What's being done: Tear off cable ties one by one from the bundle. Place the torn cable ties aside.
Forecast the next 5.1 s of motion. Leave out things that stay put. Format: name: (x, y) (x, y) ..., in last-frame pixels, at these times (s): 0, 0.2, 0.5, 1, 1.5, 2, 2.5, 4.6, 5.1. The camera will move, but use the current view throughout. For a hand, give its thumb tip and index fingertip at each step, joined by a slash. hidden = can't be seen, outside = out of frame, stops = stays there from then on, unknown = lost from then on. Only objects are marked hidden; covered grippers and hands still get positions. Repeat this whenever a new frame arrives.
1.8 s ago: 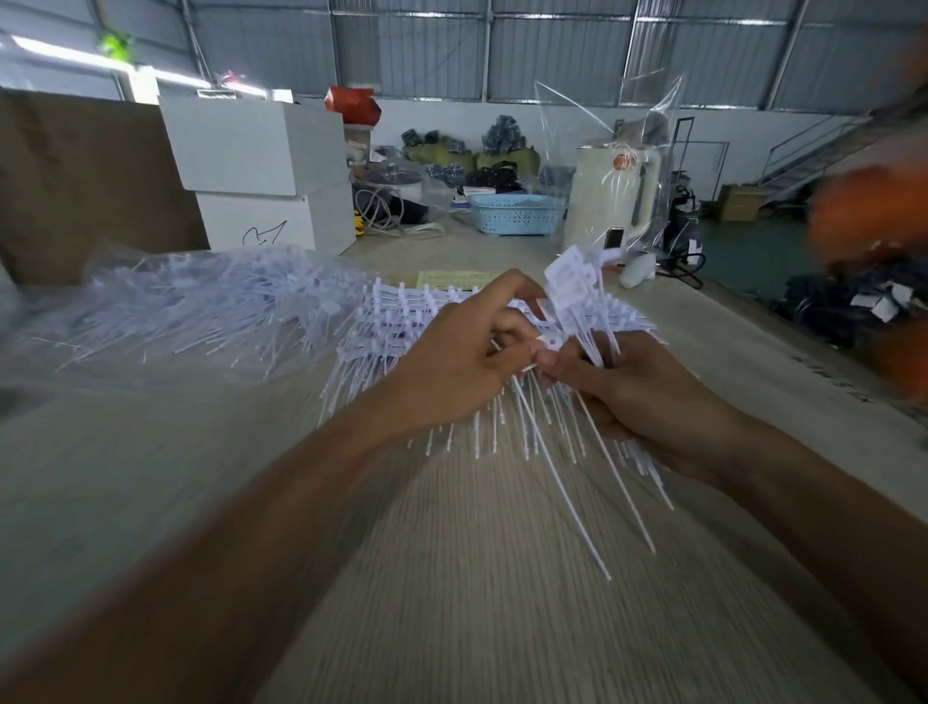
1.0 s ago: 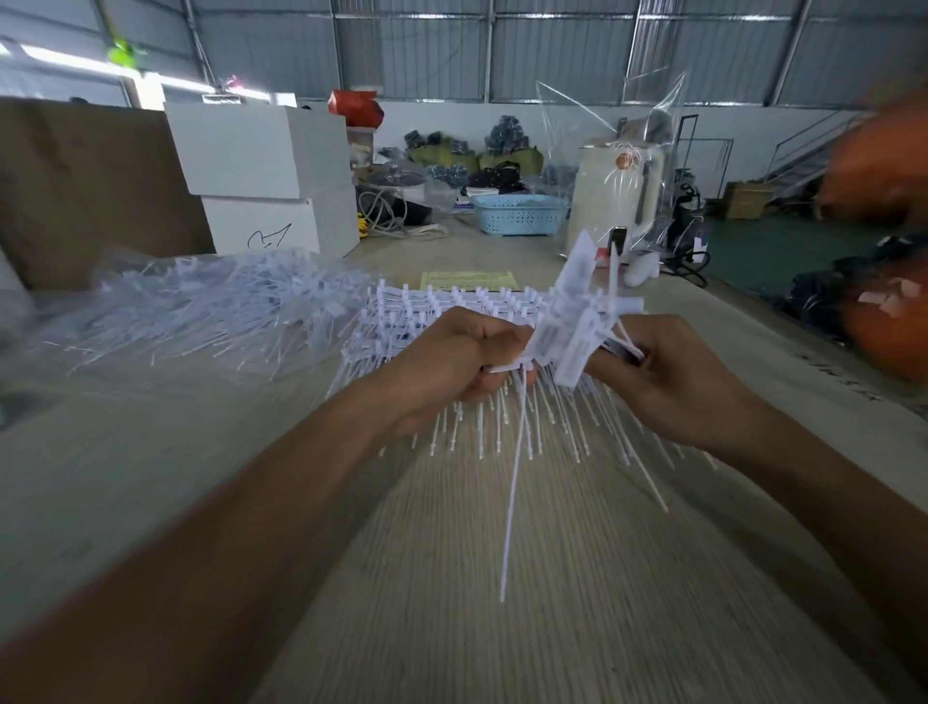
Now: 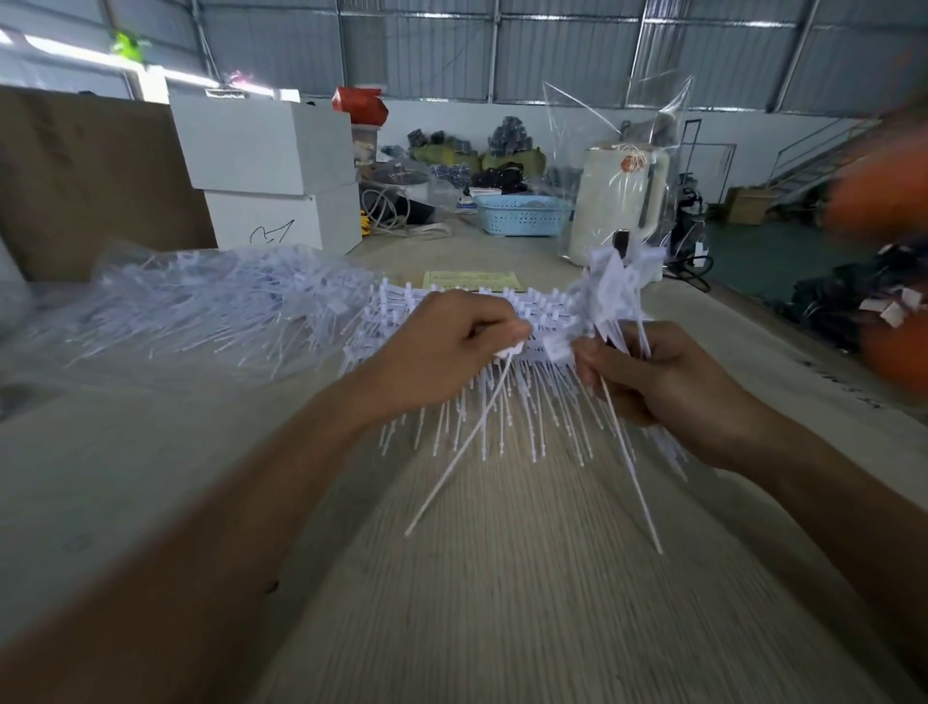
bunch of loose white cable ties: (621, 316) (609, 313) (605, 306) (582, 321) (589, 316) (513, 252) (352, 229) hidden hidden
short strip of white cable ties: (508, 356) (543, 337) (544, 323) hidden hidden hidden hidden hidden hidden
left hand: (519, 323)/(503, 352) (532, 308)/(552, 310) (544, 328)/(556, 298) (552, 328)/(553, 295) (631, 342)/(630, 337) (546, 253)/(553, 312) (357, 235)/(354, 294) unknown
right hand: (581, 336)/(592, 383) (576, 324)/(582, 370) (578, 313)/(563, 343) (544, 337)/(538, 361) (542, 358)/(526, 386) (508, 374)/(529, 420) (486, 388)/(460, 368) (306, 315)/(285, 286) (571, 336)/(551, 330)

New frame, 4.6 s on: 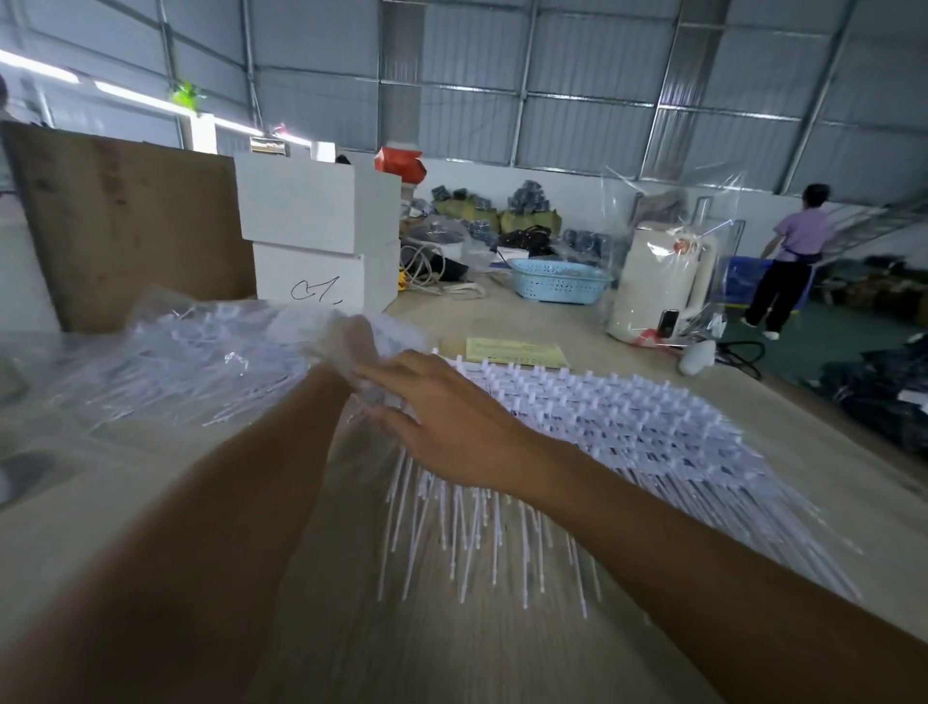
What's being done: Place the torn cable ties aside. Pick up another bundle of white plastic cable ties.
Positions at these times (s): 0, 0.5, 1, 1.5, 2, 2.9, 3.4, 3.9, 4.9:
long strip of white cable ties: hidden hidden hidden hidden hidden hidden (568, 378) (594, 331) (628, 327)
right hand: (378, 405)/(355, 368) (674, 452)/(650, 442) (743, 443)/(742, 445) (751, 468)/(748, 462) (756, 409)/(749, 423) (730, 398)/(735, 405) (709, 380)/(711, 377) (733, 325)/(725, 315) (784, 380)/(773, 372)

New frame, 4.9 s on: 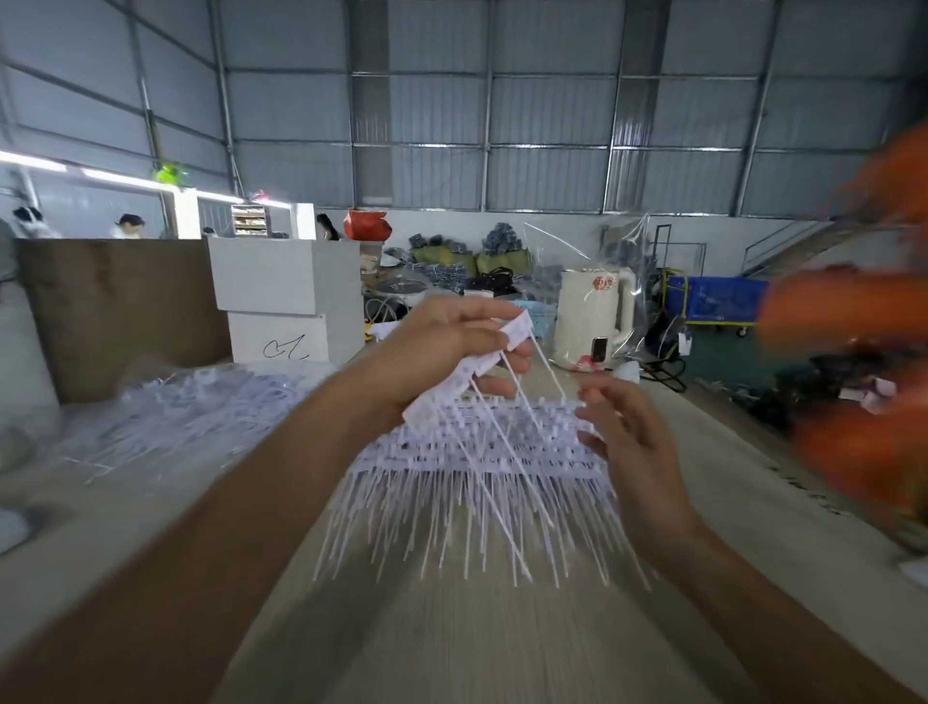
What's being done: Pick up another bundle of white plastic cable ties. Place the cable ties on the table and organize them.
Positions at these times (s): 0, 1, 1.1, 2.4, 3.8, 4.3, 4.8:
long strip of white cable ties: (471, 363) (507, 369) (505, 382) (428, 463) (428, 503) (426, 510) (436, 503)
bunch of loose white cable ties: hidden hidden hidden hidden hidden (609, 469) (614, 508)
left hand: (502, 342)/(523, 317) (505, 392)/(511, 337) (498, 421)/(493, 368) (435, 462)/(423, 486) (553, 491)/(556, 472) (563, 497)/(566, 481) (575, 499)/(562, 464)
right hand: (586, 390)/(577, 386) (499, 316)/(474, 371) (473, 330)/(460, 390) (563, 465)/(552, 430) (577, 485)/(580, 502) (602, 465)/(598, 473) (566, 477)/(564, 500)

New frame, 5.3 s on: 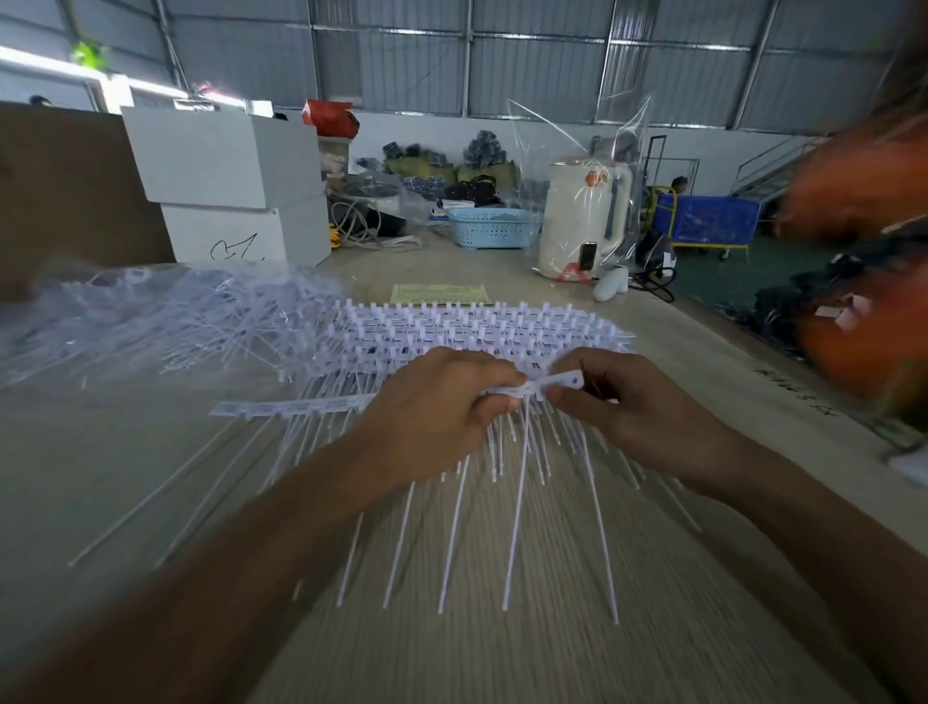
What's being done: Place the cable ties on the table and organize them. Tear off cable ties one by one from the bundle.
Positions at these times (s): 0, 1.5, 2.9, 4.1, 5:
long strip of white cable ties: (399, 406) (369, 454) (389, 424) (391, 413) (415, 390)
bunch of loose white cable ties: (609, 406) (581, 393) (559, 367) (613, 329) (578, 329)
left hand: (513, 395)/(526, 380) (500, 415)/(515, 373) (498, 383)/(491, 408) (541, 384)/(521, 357) (505, 372)/(502, 360)
right hand: (546, 386)/(546, 400) (562, 375)/(547, 391) (531, 384)/(547, 408) (577, 330)/(543, 360) (551, 350)/(555, 395)

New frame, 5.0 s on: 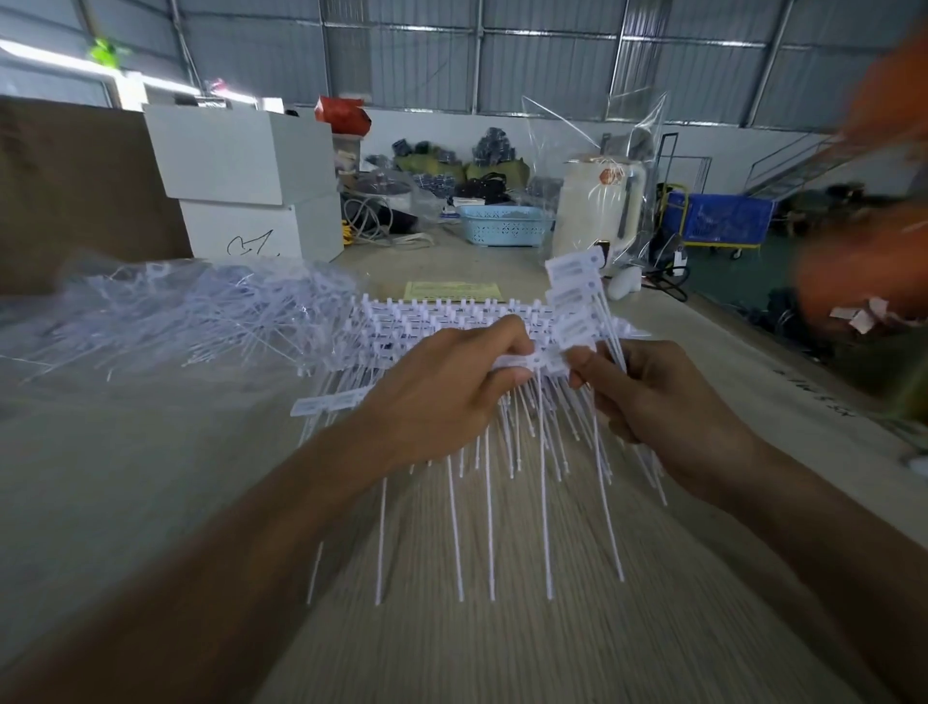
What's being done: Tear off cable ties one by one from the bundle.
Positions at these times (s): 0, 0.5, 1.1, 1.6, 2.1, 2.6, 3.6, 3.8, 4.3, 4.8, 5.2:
long strip of white cable ties: (435, 385) (441, 385) (443, 382) (469, 368) (450, 383) (450, 374) (476, 376) (473, 379) (462, 382) (470, 377) (498, 365)
bunch of loose white cable ties: (599, 327) (603, 318) (598, 331) (627, 323) (602, 330) (601, 361) (604, 336) (589, 327) (635, 306) (605, 327) (608, 323)
left hand: (525, 368)/(521, 357) (546, 380)/(536, 376) (547, 381)/(540, 355) (532, 377)/(541, 329) (505, 371)/(528, 353) (525, 369)/(519, 369) (528, 378)/(538, 349) (522, 374)/(535, 370) (530, 386)/(541, 382) (537, 374)/(545, 346) (524, 370)/(539, 332)
right hand: (571, 346)/(576, 392) (600, 334)/(615, 376) (567, 350)/(567, 380) (584, 333)/(600, 359) (574, 351)/(580, 377) (583, 385)/(628, 412) (566, 358)/(599, 397) (562, 369)/(603, 388) (615, 329)/(616, 351) (565, 346)/(571, 390) (566, 350)/(576, 388)

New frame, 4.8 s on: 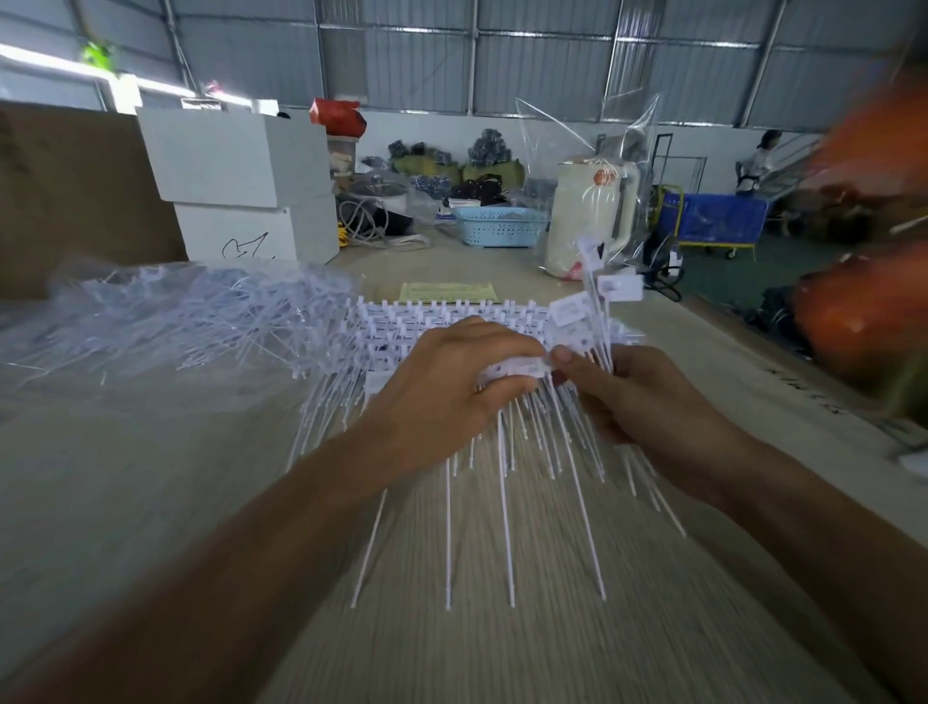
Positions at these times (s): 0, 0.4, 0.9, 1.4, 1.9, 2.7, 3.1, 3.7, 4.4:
long strip of white cable ties: (464, 377) (492, 365) (491, 374) (476, 383) (497, 376) (520, 365) (499, 373) (517, 368) (516, 365)
bunch of loose white cable ties: (597, 327) (599, 323) (577, 325) (575, 330) (564, 325) (590, 320) (582, 319) (596, 313) (638, 306)
left hand: (531, 374)/(538, 346) (518, 370)/(533, 332) (513, 370)/(529, 354) (517, 384)/(529, 375) (541, 379)/(535, 355) (515, 367)/(527, 336) (507, 351)/(514, 360) (525, 359)/(540, 337) (520, 365)/(539, 329)
right hand: (558, 346)/(564, 389) (558, 350)/(568, 387) (554, 368)/(570, 397) (569, 366)/(588, 390) (549, 343)/(577, 404) (563, 343)/(590, 388) (556, 354)/(559, 378) (570, 336)/(591, 372) (612, 316)/(596, 357)

